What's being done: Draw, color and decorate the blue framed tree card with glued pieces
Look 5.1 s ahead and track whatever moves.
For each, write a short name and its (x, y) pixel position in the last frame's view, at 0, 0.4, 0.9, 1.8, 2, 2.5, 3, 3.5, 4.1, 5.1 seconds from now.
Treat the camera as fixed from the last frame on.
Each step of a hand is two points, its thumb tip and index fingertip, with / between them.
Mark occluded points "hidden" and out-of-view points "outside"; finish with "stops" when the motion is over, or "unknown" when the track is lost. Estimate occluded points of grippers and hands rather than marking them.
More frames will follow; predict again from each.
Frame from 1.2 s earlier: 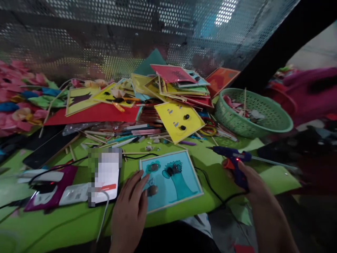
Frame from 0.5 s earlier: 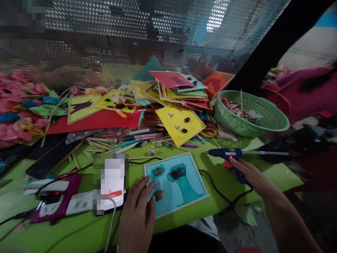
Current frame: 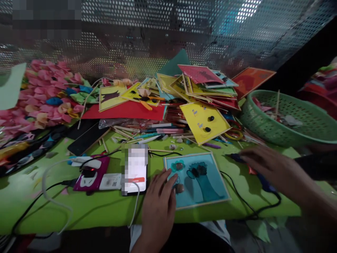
small round teal craft piece: hidden hidden (198, 148) (228, 197) (235, 200) (236, 199) (233, 199) (236, 207) (248, 208) (241, 209)
left hand: (169, 190)/(177, 177) (169, 190)/(176, 177) (171, 191)/(175, 177) (231, 199)/(226, 202) (232, 203)/(236, 206) (234, 204)/(233, 211) (231, 203)/(230, 209) (236, 211)/(230, 215) outside (225, 229)/(227, 220)
right hand: (243, 159)/(239, 157) (193, 142)/(188, 142) (198, 150)/(196, 147) (236, 200)/(236, 199) (242, 205)/(244, 207) (242, 199)/(243, 207) (240, 197)/(242, 206) (256, 232)/(249, 225) (248, 214)/(241, 201) (242, 209)/(237, 206)

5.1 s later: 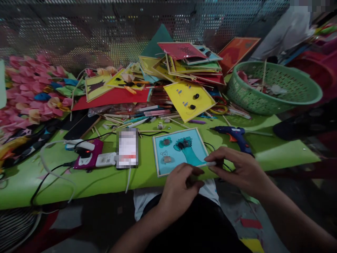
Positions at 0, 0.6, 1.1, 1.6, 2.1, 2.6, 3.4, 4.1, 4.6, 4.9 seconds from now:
small round teal craft piece: (210, 164) (201, 160) (200, 157) (201, 158) (200, 157) (199, 158) (200, 160) stops
left hand: (201, 182)/(203, 176) (205, 163)/(202, 159) (203, 159)/(201, 153) (204, 161)/(202, 155) (205, 162)/(200, 157) (205, 162)/(200, 159) (202, 163)/(199, 159) stops
right hand: (212, 164)/(207, 162) (208, 162)/(198, 157) (210, 159)/(209, 162) (207, 161)/(206, 164) (207, 161)/(206, 163) (206, 162)/(205, 167) (203, 163)/(208, 168) (203, 163)/(209, 172) stops

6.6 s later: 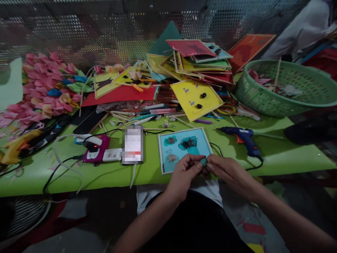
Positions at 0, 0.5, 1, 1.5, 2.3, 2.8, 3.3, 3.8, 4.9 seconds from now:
small round teal craft piece: (203, 162) (203, 161) (204, 162) (204, 162) (203, 161) (203, 160) (194, 133) (188, 123) (190, 127)
left hand: (207, 163)/(204, 160) (206, 163)/(203, 159) (206, 163)/(203, 160) (206, 163)/(202, 159) (207, 162)/(203, 158) (204, 161)/(202, 157) (199, 129)/(193, 135) (191, 118)/(187, 122) (193, 123)/(188, 128)
right hand: (206, 164)/(213, 173) (207, 163)/(213, 172) (206, 164)/(213, 171) (206, 162)/(211, 172) (210, 164)/(214, 173) (209, 160)/(210, 168) (196, 134)/(203, 141) (190, 123)/(196, 130) (192, 127)/(198, 134)

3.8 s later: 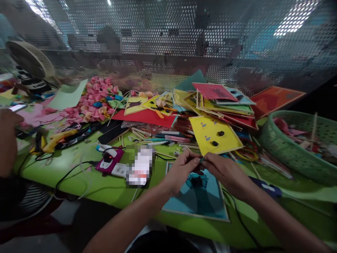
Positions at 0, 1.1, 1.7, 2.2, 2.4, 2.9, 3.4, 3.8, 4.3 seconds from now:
small round teal craft piece: (202, 160) (203, 165) stops
left hand: (205, 158)/(200, 160) (206, 163)/(201, 166) (208, 166)/(201, 161) (210, 169)/(203, 165) (210, 168)/(203, 164) (210, 167)/(203, 164) (208, 168)/(203, 164) (208, 169)/(204, 165) (206, 167)/(203, 164)
right hand: (203, 161)/(210, 170) (205, 166)/(211, 175) (206, 165)/(209, 174) (208, 168)/(216, 177) (208, 167)/(213, 177) (204, 167)/(212, 177) (204, 168)/(212, 177) (205, 170)/(213, 179) (206, 167)/(210, 176)

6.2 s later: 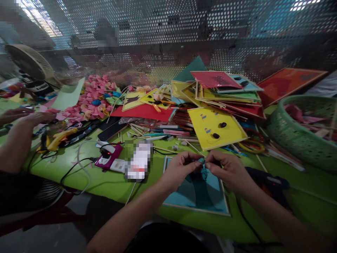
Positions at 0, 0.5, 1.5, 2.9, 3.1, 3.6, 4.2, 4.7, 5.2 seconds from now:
right hand: (208, 163)/(210, 169) (205, 160)/(207, 167) (208, 164)/(211, 171) (206, 162)/(207, 169) (209, 163)/(209, 169) (212, 161)/(211, 167) (209, 159)/(207, 161) (207, 161)/(206, 166) (208, 161)/(207, 167)

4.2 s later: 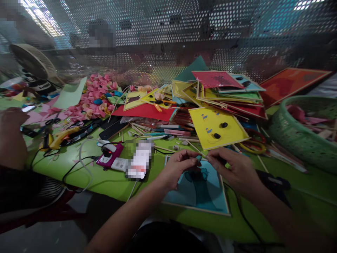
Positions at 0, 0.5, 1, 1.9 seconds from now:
right hand: (210, 159)/(208, 160) (208, 161)/(207, 166) (209, 160)/(208, 166) (210, 156)/(204, 153)

